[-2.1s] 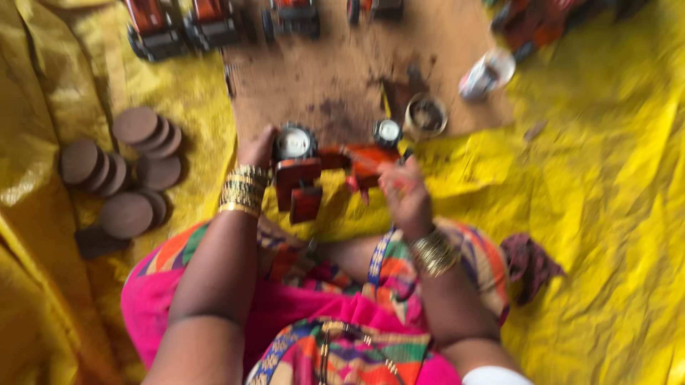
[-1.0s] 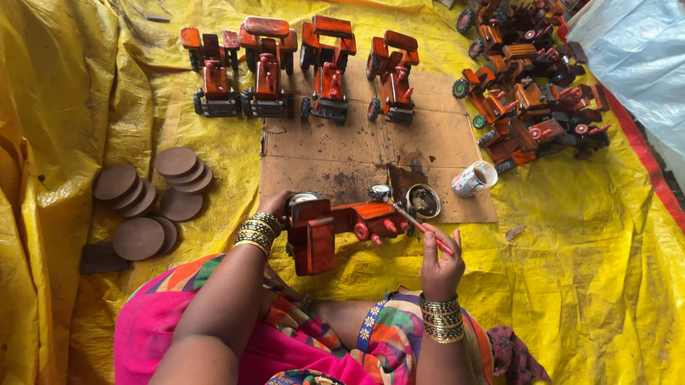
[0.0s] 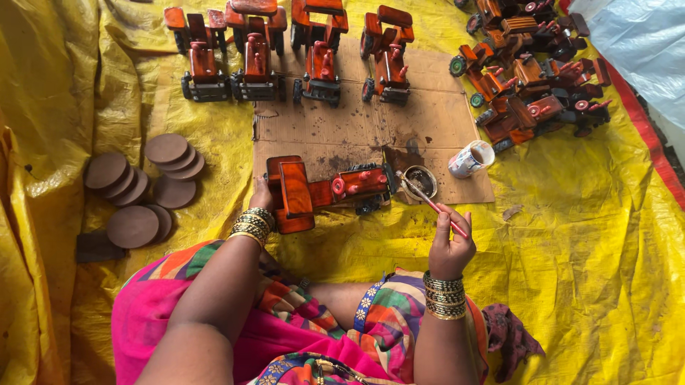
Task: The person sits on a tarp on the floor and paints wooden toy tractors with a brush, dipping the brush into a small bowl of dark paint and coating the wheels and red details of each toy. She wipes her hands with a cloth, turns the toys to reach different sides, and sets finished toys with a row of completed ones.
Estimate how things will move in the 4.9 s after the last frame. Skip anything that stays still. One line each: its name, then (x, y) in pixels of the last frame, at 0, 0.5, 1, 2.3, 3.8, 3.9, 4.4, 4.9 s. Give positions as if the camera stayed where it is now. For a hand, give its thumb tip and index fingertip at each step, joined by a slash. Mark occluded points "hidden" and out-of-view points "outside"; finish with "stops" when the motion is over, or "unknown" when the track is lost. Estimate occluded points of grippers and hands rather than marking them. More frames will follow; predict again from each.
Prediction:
red-handled paintbrush: (432, 204) (437, 203) (443, 206) (385, 212) (435, 199) (425, 193) (447, 217) (405, 222)
left hand: (259, 169)/(269, 191) (260, 169)/(280, 190) (271, 173)/(289, 183) (256, 173)/(286, 196) (256, 177)/(279, 188) (258, 174)/(278, 176) (267, 166)/(290, 181) (258, 174)/(279, 188)
right hand: (444, 214)/(442, 208) (452, 213)/(447, 206) (458, 211)/(451, 208) (397, 215)/(395, 213) (436, 195)/(436, 191) (425, 193)/(428, 190) (460, 222)/(461, 219) (422, 230)/(420, 224)

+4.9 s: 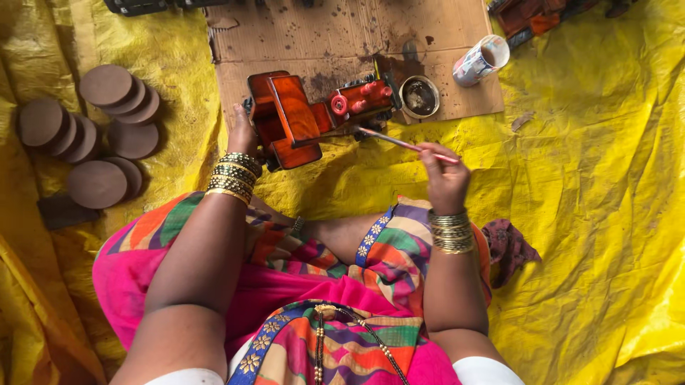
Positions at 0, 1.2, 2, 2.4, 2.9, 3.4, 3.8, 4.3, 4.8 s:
red-orange wooden toy tractor: (317, 118) (310, 112) (307, 130) stops
red-handled paintbrush: (408, 145) (412, 120) (424, 116) (426, 115) (420, 133) (502, 134) (607, 285) hidden hidden
maroon cloth rag: (510, 249) (510, 249) (510, 249) (510, 249) (510, 249) (510, 249) (510, 249) (510, 249) (519, 293)
left hand: (235, 103)/(264, 116) (236, 80)/(270, 102) (162, 70)/(224, 70) (121, 93)/(212, 66) (215, 164)/(241, 149) outside/(24, 235) (97, 179)/(133, 182) (274, 145)/(287, 153) (492, 164)/(495, 173)
right hand: (426, 153)/(424, 146) (428, 122)/(430, 115) (438, 117)/(447, 110) (439, 111)/(441, 107) (435, 131)/(438, 123) (530, 164)/(520, 160) (656, 317)/(662, 306) (490, 227)/(491, 235) (538, 250)/(537, 235)

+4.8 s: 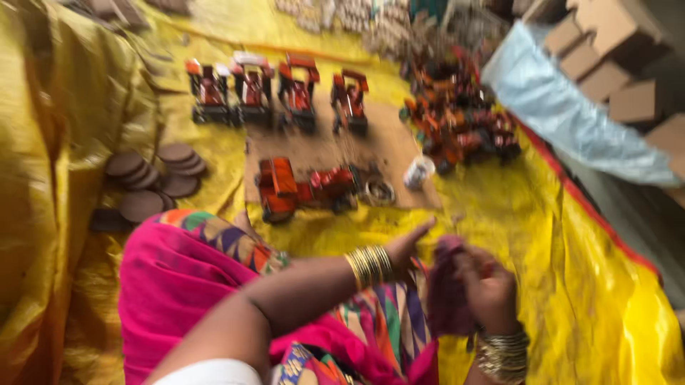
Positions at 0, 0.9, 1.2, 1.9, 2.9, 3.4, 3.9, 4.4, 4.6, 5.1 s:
maroon cloth rag: (452, 287) (406, 228) (407, 231) (420, 223) (358, 264) (394, 237) (367, 236) (490, 259) (479, 308) (454, 304)
left hand: (429, 221)/(436, 239) (384, 215)/(421, 230) (388, 233)/(418, 240) (399, 256)/(403, 234) (354, 215)/(349, 182) (357, 207)/(405, 219) (343, 202)/(376, 230) (298, 172)/(371, 184) (303, 169)/(362, 181) (294, 249)/(288, 247)
right hand: (460, 258)/(460, 252) (400, 249)/(409, 236) (411, 232)/(409, 229) (422, 228)/(409, 228) (361, 255)/(361, 244) (404, 215)/(412, 215) (365, 242)/(378, 241) (485, 245)/(501, 252) (486, 285)/(512, 292) (520, 334)/(506, 342)

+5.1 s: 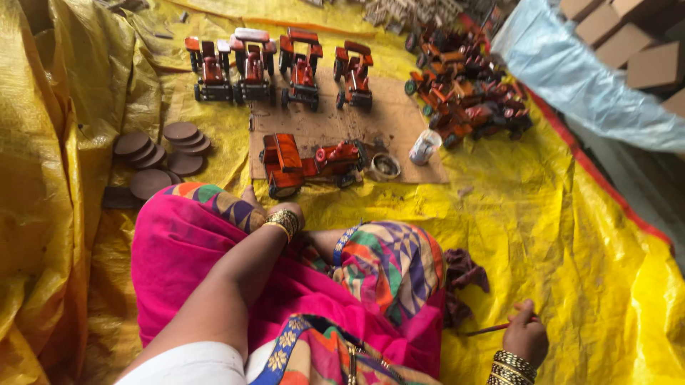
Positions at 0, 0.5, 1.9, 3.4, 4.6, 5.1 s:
red-orange wooden toy tractor: (310, 166) (310, 166) (310, 166) (312, 184) (311, 171) (313, 184)
red-handled paintbrush: (497, 327) (546, 323) (503, 155) (389, 176) (362, 152) (383, 162)
left hand: (302, 224)/(297, 223) (303, 184)/(302, 189) (300, 132)/(305, 133) (246, 172)/(266, 177) (267, 156)/(278, 160) (259, 167)/(276, 175)
right hand: (527, 301)/(513, 309) (566, 317)/(552, 309) (510, 169)/(509, 152) (394, 181)/(394, 175) (359, 151)/(361, 152) (380, 161)/(382, 160)

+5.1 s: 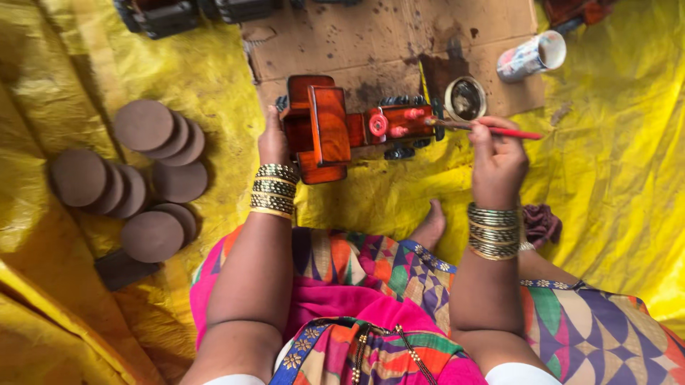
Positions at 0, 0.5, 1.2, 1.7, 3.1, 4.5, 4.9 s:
red-orange wooden toy tractor: (355, 128) (340, 127) (331, 121) (336, 119) (342, 111) (339, 117) (340, 117)
red-handled paintbrush: (484, 128) (408, 150) (479, 129) (438, 142) (446, 130) (484, 138) (466, 137)
left hand: (270, 107)/(294, 109) (244, 116)/(269, 114) (244, 122)/(265, 118) (252, 119)/(272, 114) (259, 104)/(278, 98) (254, 113)/(277, 105) (254, 115)/(276, 110)
right hand: (479, 127)/(481, 122) (401, 149)/(402, 138) (478, 129)/(479, 121) (429, 147)/(430, 138) (449, 133)/(450, 127) (486, 139)/(492, 134) (470, 140)/(475, 134)

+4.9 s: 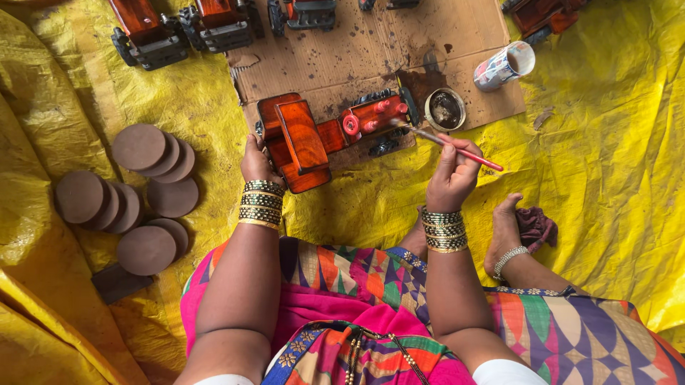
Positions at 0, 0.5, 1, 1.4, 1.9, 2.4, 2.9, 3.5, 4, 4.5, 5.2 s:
red-handled paintbrush: (446, 144) (432, 147) (429, 142) (431, 139) (424, 115) (441, 130) (441, 129) (468, 138) (453, 138) (419, 106) (423, 99)
left hand: (248, 137)/(269, 131) (249, 136)/(269, 129) (250, 136)/(271, 128) (253, 129)/(275, 121) (256, 124)/(273, 118) (257, 124)/(275, 119) (257, 121)/(276, 116) (240, 120)/(261, 127) (232, 129)/(250, 136) (233, 127)/(242, 128) (236, 126)/(249, 124)
right hand: (449, 147)/(454, 141) (437, 148)/(440, 141) (432, 145)/(437, 139) (434, 138)/(434, 136) (426, 119)/(428, 113) (449, 131)/(451, 128) (451, 129)/(452, 125) (468, 137)/(473, 134) (462, 139)/(467, 134) (423, 104)/(426, 98) (411, 98)/(411, 95)

